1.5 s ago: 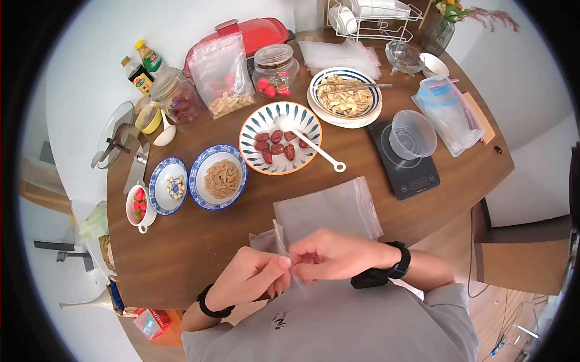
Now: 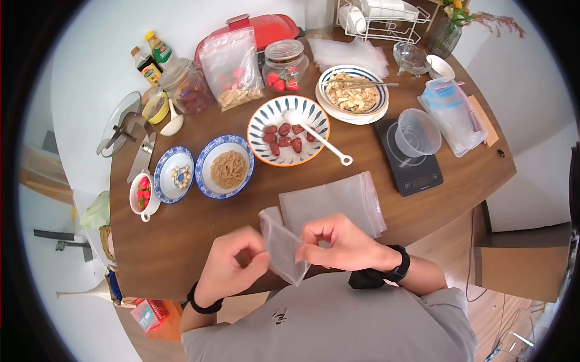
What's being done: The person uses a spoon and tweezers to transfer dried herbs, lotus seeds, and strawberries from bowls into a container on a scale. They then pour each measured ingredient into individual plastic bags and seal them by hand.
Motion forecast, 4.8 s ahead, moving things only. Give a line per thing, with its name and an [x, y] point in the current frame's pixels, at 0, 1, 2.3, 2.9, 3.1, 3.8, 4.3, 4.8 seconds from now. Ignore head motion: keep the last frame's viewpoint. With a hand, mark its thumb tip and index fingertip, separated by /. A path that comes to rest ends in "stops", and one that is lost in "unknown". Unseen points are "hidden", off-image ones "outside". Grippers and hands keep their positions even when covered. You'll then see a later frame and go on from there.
clear zip bag for red dates: [284, 246] [288, 250] [303, 234] [308, 207] [271, 168] [257, 141] [254, 127] [283, 181]
left hand: [265, 255]/[265, 263] [280, 278]/[264, 274] [329, 288]/[289, 176] [289, 243]/[278, 182] [249, 215]/[239, 164] [214, 159]/[225, 123] [207, 135]/[229, 96] [227, 205]/[225, 148]
right hand: [303, 253]/[309, 260] [313, 233]/[330, 233] [317, 236]/[311, 225] [334, 221]/[332, 206] [362, 207]/[360, 183] [382, 210]/[379, 202] [374, 216]/[371, 208] [359, 232]/[358, 185]

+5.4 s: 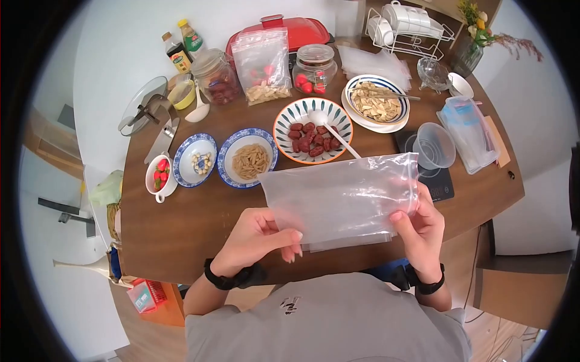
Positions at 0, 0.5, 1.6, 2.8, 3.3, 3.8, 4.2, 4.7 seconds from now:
clear zip bag for red dates: [340, 199] [341, 209] [348, 221] [346, 221] hidden hidden hidden hidden
stack of empty clear zip bags: [344, 243] [344, 243] [344, 243] [347, 225] [349, 221] [352, 217] [355, 218] [370, 233]
left hand: [295, 241]/[302, 222] [277, 191]/[289, 185] [312, 257]/[317, 263] [323, 228]/[325, 214] [313, 231]/[313, 213] [321, 223]/[321, 216] [318, 221]/[322, 214] [320, 208]/[337, 202]
right hand: [392, 213]/[390, 206] [384, 225]/[383, 220] [398, 213]/[406, 206] [376, 213]/[388, 188] [385, 228]/[388, 212] [378, 218]/[387, 205] [383, 229]/[386, 221] [405, 244]/[402, 244]

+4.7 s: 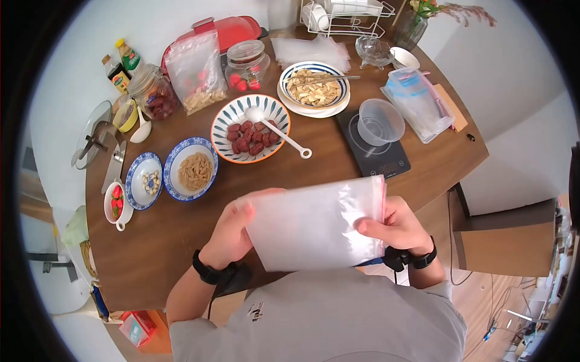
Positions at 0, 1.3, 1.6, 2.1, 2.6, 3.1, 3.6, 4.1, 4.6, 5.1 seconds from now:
stack of empty clear zip bags: [315, 224] [454, 70] [437, 114] stops
clear zip bag for dried herb slices: [197, 73] [197, 73] [197, 73] [197, 73] [197, 73] [200, 73] [198, 71] [206, 124] [326, 234] [326, 232]
left hand: [260, 208]/[279, 197] [309, 257]/[322, 253] [310, 254]/[321, 252] [297, 251]/[310, 246] [203, 88]/[204, 89] [186, 60]/[184, 49] [180, 55]/[176, 56] [162, 108]/[160, 97] [323, 226]/[325, 212] [336, 228]/[325, 252]
right hand: [359, 228]/[356, 228] [475, 91]/[466, 88] [454, 119]/[451, 122] [455, 117]/[452, 124] [468, 114]/[459, 119] [478, 147]/[487, 141] [452, 163]/[452, 155] [389, 202]/[399, 196] [341, 227]/[350, 216] [342, 243]/[337, 248]

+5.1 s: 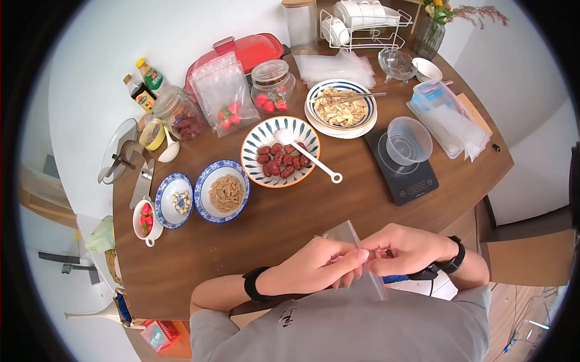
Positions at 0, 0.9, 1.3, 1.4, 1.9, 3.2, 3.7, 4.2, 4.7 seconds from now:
clear zip bag for dried herb slices: [355, 256] [358, 254] [354, 252] [354, 252] [360, 258] [362, 229] [360, 247] [367, 200] [377, 173]
left hand: [365, 256]/[353, 277] [365, 257]/[361, 277] [367, 258]/[367, 272] [368, 258]/[368, 269] [368, 268]/[368, 280] [343, 267]/[329, 258] [331, 262]/[326, 235] [342, 284]/[336, 157] [343, 258]/[336, 158]
right hand: [371, 269]/[366, 274] [374, 271]/[363, 278] [372, 267]/[358, 271] [373, 265]/[360, 269] [368, 279]/[384, 279] [387, 280]/[397, 241] [390, 250]/[413, 242] [419, 234]/[431, 219] [449, 205]/[448, 199]

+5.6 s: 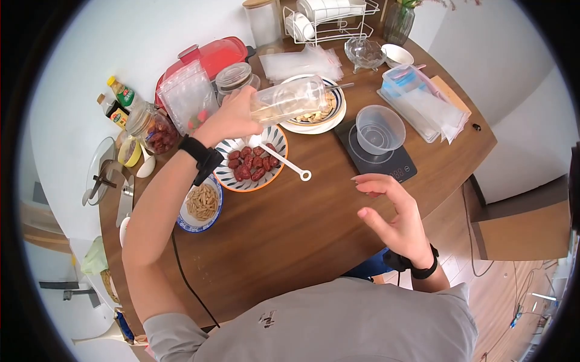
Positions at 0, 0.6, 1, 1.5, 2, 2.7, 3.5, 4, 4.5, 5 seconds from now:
clear zip bag for dried herb slices: [288, 100] [300, 92] [301, 82] [299, 72] [298, 70] [300, 133] [303, 198] [296, 208] [307, 211] [310, 215]
left hand: [257, 127]/[254, 93] [264, 98]/[273, 67] [263, 78]/[285, 49] [262, 68]/[293, 37] [258, 66]/[298, 36] [253, 175]/[260, 112] [252, 211]/[261, 196] [219, 193]/[237, 189] [235, 210]/[239, 200] [252, 236]/[248, 202]
right hand: [361, 211]/[365, 189] [359, 215]/[362, 193] [362, 215]/[363, 194] [359, 217]/[362, 195] [361, 217]/[362, 195] [358, 151]/[352, 150] [365, 195]/[368, 199] [355, 207]/[360, 211] [364, 209]/[369, 216] [369, 208]/[374, 212]

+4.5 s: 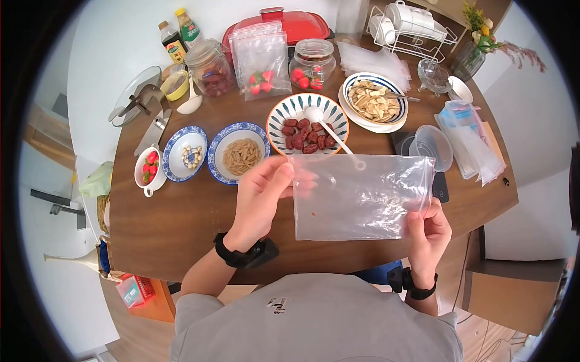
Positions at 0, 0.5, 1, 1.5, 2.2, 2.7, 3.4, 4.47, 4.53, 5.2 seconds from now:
clear zip bag for dried herb slices: [362, 197] [363, 202] [350, 218] [345, 208] stops
clear zip bag with strawberries: [261, 63] [261, 63] [261, 63] [261, 63] [261, 63] [263, 61] [236, 149] [261, 259] [262, 257] [281, 251]
left hand: [294, 173]/[299, 165] [300, 204]/[313, 169] [314, 241]/[330, 216] [324, 255]/[332, 215] [283, 114]/[276, 94] [254, 46]/[255, 36] [218, 140]/[220, 133] [293, 249]/[292, 265] [294, 249]/[294, 264] [294, 259]/[296, 271]
right hand: [411, 212]/[413, 221] [415, 214]/[417, 219] [388, 219]/[398, 215] [345, 241]/[339, 208] [349, 256]/[346, 218] [352, 243]/[352, 205] [362, 232]/[367, 208] [293, 260]/[286, 264] [292, 261]/[285, 264] [301, 260]/[320, 263]

